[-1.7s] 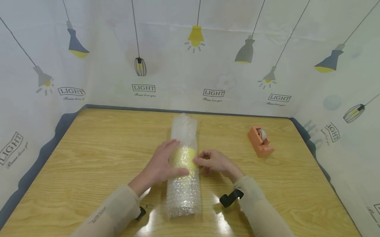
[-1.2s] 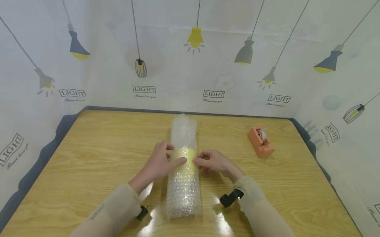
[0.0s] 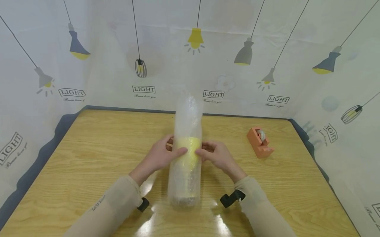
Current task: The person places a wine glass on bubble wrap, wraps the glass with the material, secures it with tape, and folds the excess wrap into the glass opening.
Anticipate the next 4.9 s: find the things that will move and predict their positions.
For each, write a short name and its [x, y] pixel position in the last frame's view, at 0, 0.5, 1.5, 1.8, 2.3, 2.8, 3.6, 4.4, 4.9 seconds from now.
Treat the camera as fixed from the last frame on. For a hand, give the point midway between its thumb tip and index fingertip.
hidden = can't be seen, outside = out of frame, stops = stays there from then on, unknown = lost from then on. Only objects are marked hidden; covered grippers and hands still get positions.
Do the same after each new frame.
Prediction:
bubble-wrapped yellow wine glass: [187, 151] [190, 141] [191, 137] [191, 136] [191, 138] [191, 140] [190, 143] stops
left hand: [184, 141] [186, 132] [186, 135] [186, 135] [186, 136] [181, 125] [184, 131] stops
right hand: [196, 146] [199, 137] [199, 135] [200, 128] [195, 127] [195, 128] [194, 129] [199, 134] [198, 127]

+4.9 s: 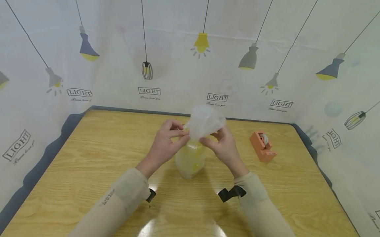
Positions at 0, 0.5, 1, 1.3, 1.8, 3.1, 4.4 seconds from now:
left hand: [190, 135] [192, 135] [191, 131] [193, 134] [192, 135] [191, 127] [195, 146]
right hand: [202, 128] [202, 130] [201, 131] [201, 132] [202, 131] [199, 131] [205, 137]

